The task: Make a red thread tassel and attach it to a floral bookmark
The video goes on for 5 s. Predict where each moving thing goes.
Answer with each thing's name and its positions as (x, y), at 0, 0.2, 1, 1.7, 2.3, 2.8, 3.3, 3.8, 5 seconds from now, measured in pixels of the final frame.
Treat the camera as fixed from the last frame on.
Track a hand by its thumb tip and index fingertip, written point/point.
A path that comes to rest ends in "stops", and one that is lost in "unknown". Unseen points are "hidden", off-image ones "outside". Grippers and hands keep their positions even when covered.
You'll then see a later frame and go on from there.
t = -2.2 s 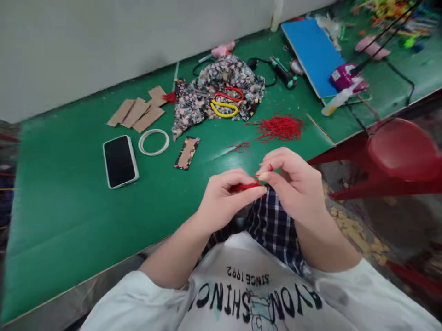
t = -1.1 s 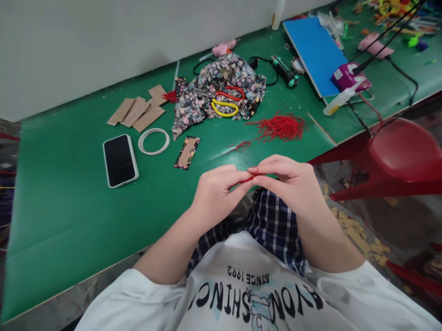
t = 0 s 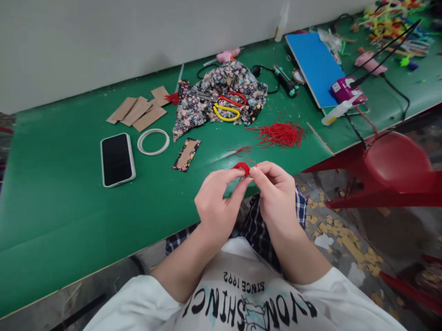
left hand: (248, 179)/(245, 175) (244, 178)/(246, 173) (240, 176)/(242, 173) (241, 176)/(242, 174) (245, 174)/(242, 175) (246, 177)/(246, 178) (245, 177)/(248, 182) (240, 178)/(241, 192) (242, 181)/(244, 194)

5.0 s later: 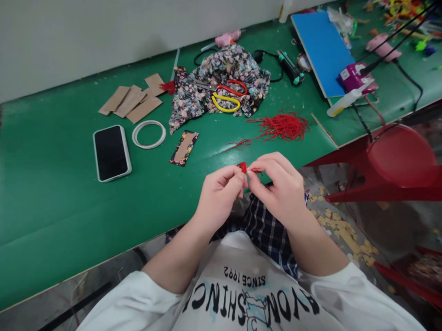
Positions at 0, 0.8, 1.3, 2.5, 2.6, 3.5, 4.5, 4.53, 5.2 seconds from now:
red thread bundle (tassel): (242, 167) (241, 164) (238, 164) (237, 166) (237, 166) (234, 163) (223, 160) stops
left hand: (242, 176)/(244, 190) (243, 175)/(243, 177) (237, 174)/(240, 181) (236, 175)/(239, 180) (237, 174)/(238, 180) (239, 170)/(237, 169) (235, 166)/(221, 156) (235, 165)/(221, 156) (238, 162)/(224, 155)
right hand: (251, 173)/(248, 175) (246, 170)/(247, 170) (244, 168)/(245, 168) (240, 172)/(243, 172) (241, 170)/(241, 171) (238, 172)/(237, 177) (237, 172)/(234, 174) (236, 173)/(233, 173) (239, 170)/(238, 174)

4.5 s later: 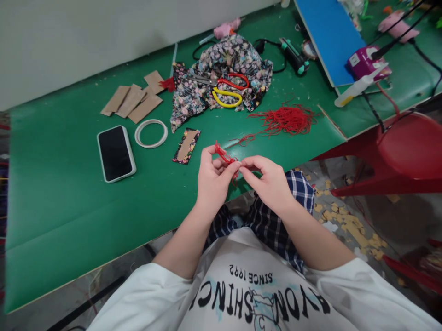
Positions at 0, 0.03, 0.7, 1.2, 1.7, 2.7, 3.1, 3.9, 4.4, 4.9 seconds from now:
red thread bundle (tassel): (226, 157) (226, 157) (228, 157) (238, 158) (235, 160) (237, 163) (236, 168) (242, 179) (246, 177) (234, 159)
left hand: (239, 162)/(224, 153) (239, 162)/(224, 153) (242, 159)/(227, 152) (241, 175)/(221, 164) (238, 168)/(237, 165) (234, 168)/(238, 167) (230, 167)/(235, 167) (227, 166)/(228, 169) (227, 167)/(227, 169) (218, 165)/(218, 163)
right hand: (241, 169)/(237, 170) (240, 169)/(237, 169) (243, 166)/(242, 171) (246, 157)/(246, 159) (239, 158)/(240, 161) (241, 160)/(238, 164) (243, 164)/(238, 167) (249, 176)/(242, 179) (252, 175)/(246, 176) (243, 156)/(240, 155)

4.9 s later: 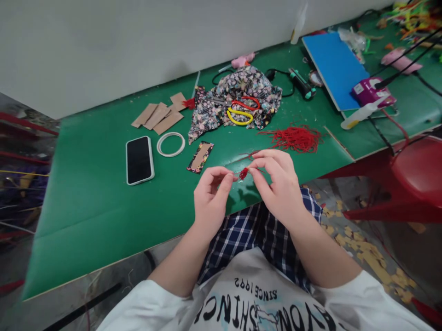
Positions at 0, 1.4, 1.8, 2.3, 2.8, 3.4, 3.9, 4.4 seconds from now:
red thread bundle (tassel): (244, 173) (206, 111) (203, 105) (194, 105) (209, 104) (214, 114) (203, 119) (204, 117)
left hand: (230, 177)/(229, 176) (207, 113)/(208, 100) (176, 92)/(182, 100) (201, 112)/(194, 103) (175, 95)/(176, 86) (205, 110)/(205, 101) (200, 105)/(199, 105) (206, 113)/(206, 112)
right hand: (252, 171)/(250, 170) (218, 106)/(213, 106) (218, 105)/(209, 103) (207, 115)/(197, 112) (223, 99)/(221, 101) (218, 108)/(216, 111) (212, 114)/(210, 114) (211, 115)/(209, 113)

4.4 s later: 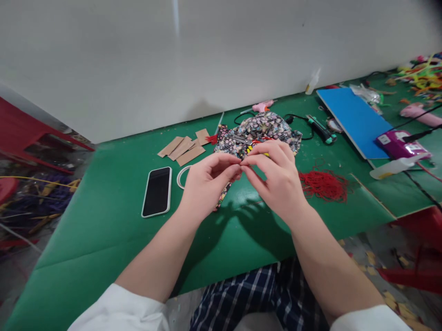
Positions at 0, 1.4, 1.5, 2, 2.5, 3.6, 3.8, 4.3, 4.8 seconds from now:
red thread bundle (tassel): (239, 169) (246, 185) (246, 188) (243, 183) (244, 184) (245, 180) (245, 181) (242, 176) (242, 177)
left hand: (243, 167)/(241, 164) (250, 182)/(249, 184) (252, 184)/(250, 185) (249, 175)/(247, 176) (250, 174)/(250, 176) (249, 173)/(250, 176) (249, 174)/(250, 175) (245, 167)/(248, 169) (249, 169)/(248, 170)
right hand: (246, 168)/(244, 164) (258, 170)/(250, 172) (257, 170)/(250, 174) (261, 172)/(259, 170) (250, 168)/(248, 170) (252, 170)/(249, 169) (250, 170)/(249, 170) (249, 171)/(247, 174) (246, 174)/(247, 175)

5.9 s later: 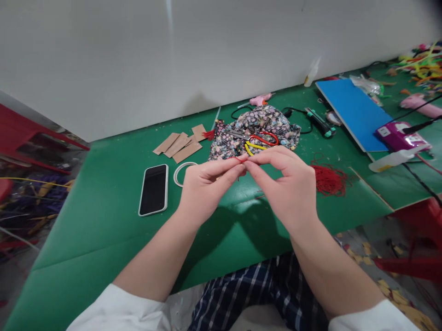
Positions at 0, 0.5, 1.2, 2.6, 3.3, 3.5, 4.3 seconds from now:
right hand: (250, 163)/(247, 166) (250, 166)/(248, 173) (250, 166)/(246, 172) (250, 167)/(243, 168) (250, 172)/(243, 170) (251, 171)/(245, 174) (257, 169)/(251, 175)

